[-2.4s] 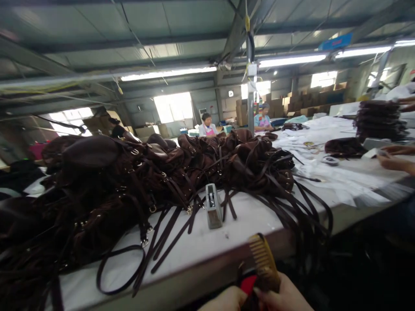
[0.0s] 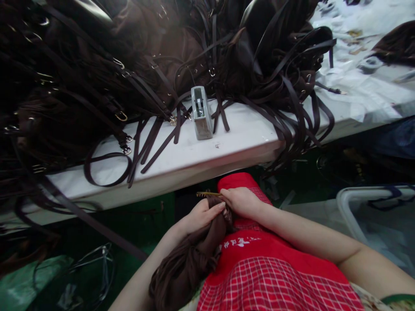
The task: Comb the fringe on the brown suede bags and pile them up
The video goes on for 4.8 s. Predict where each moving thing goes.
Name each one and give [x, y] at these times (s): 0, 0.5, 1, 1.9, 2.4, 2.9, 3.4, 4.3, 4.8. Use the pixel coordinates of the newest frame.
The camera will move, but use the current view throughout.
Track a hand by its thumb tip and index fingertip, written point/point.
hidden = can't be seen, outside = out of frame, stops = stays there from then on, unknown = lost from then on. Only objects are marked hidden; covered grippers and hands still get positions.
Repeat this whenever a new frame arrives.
yellow wide-tooth comb: [211, 195] [210, 193] [218, 182] [211, 199] [208, 197] [206, 184] [212, 163] [205, 201] [208, 193]
brown suede fringe bag: [190, 262] [194, 261] [189, 260] [181, 252] [177, 248] [176, 257] [179, 252] [180, 262] [176, 266]
right hand: [221, 198]/[225, 199] [223, 196]/[226, 197] [224, 189]/[226, 191] [223, 227]/[217, 211] [224, 210]/[221, 208] [222, 197]/[215, 196] [217, 180]/[214, 174] [215, 203]/[218, 202] [216, 193]/[221, 196]

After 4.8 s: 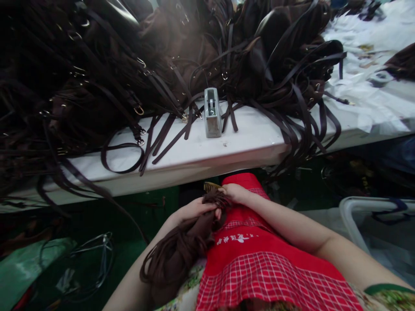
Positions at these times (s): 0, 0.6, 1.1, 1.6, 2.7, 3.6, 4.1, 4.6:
yellow wide-tooth comb: [212, 187] [205, 195] [209, 196] [218, 174] [210, 204] [198, 231] [188, 232] [199, 195]
brown suede fringe bag: [182, 247] [176, 248] [180, 257] [144, 204] [181, 218] [173, 244] [177, 245] [178, 242]
left hand: [221, 207]/[222, 216] [207, 212]/[214, 207] [225, 218]/[229, 215] [118, 187]/[126, 175] [152, 202]/[155, 197] [194, 197]/[189, 202] [193, 185]/[187, 191] [191, 195]/[193, 192]
right hand: [219, 189]/[224, 192] [214, 200]/[217, 202] [215, 205]/[219, 203] [219, 186]/[217, 185] [223, 230]/[218, 225] [214, 229]/[210, 228] [207, 248]/[198, 218] [211, 219]/[211, 220]

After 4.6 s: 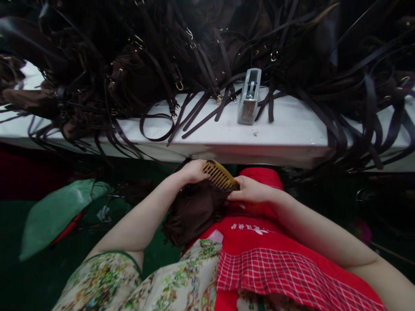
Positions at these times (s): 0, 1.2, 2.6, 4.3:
yellow wide-tooth comb: [221, 175] [227, 176] [250, 146] [228, 176]
brown suede fringe bag: [193, 212] [193, 210] [207, 208] [201, 224]
left hand: [212, 175]/[214, 173] [222, 171]/[220, 173] [248, 184]/[246, 191] [249, 208]/[244, 212]
right hand: [228, 201]/[228, 202] [231, 206]/[226, 190] [250, 172]/[243, 157] [238, 181]/[239, 186]

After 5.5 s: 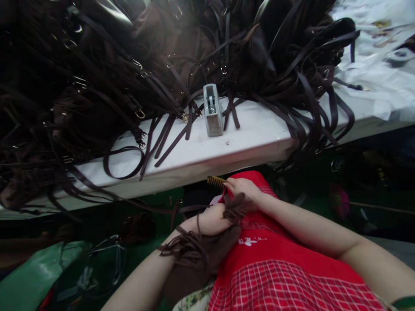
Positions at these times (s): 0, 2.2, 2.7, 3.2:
yellow wide-tooth comb: [218, 182] [231, 172] [210, 203] [218, 192]
brown suede fringe bag: [198, 255] [191, 253] [198, 263] [204, 263]
left hand: [244, 222]/[237, 226] [225, 207]/[228, 216] [236, 222]/[243, 214] [242, 228]/[246, 226]
right hand: [224, 184]/[228, 187] [241, 178]/[242, 184] [228, 207]/[226, 205] [227, 195]/[231, 197]

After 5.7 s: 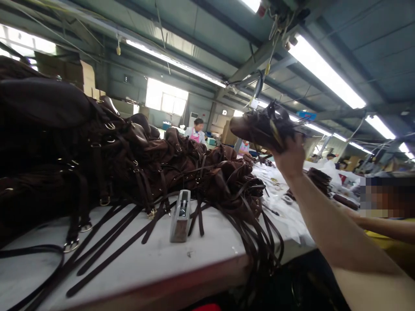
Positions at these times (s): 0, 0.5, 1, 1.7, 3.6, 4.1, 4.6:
yellow wide-tooth comb: [276, 134] [221, 211] [217, 233] [217, 233] [210, 242] [200, 289] outside
brown suede fringe bag: hidden hidden [148, 180] [174, 172] hidden hidden outside
right hand: [273, 149]/[281, 142] [225, 214]/[225, 215] [226, 234]/[222, 230] [227, 236]/[221, 231] [207, 249]/[204, 253] unknown

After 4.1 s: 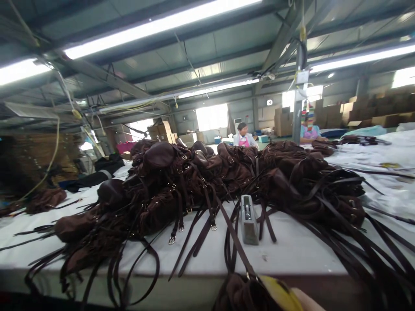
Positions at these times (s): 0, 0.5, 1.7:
yellow wide-tooth comb: [279, 288] outside [265, 276]
brown suede fringe bag: hidden outside [198, 242]

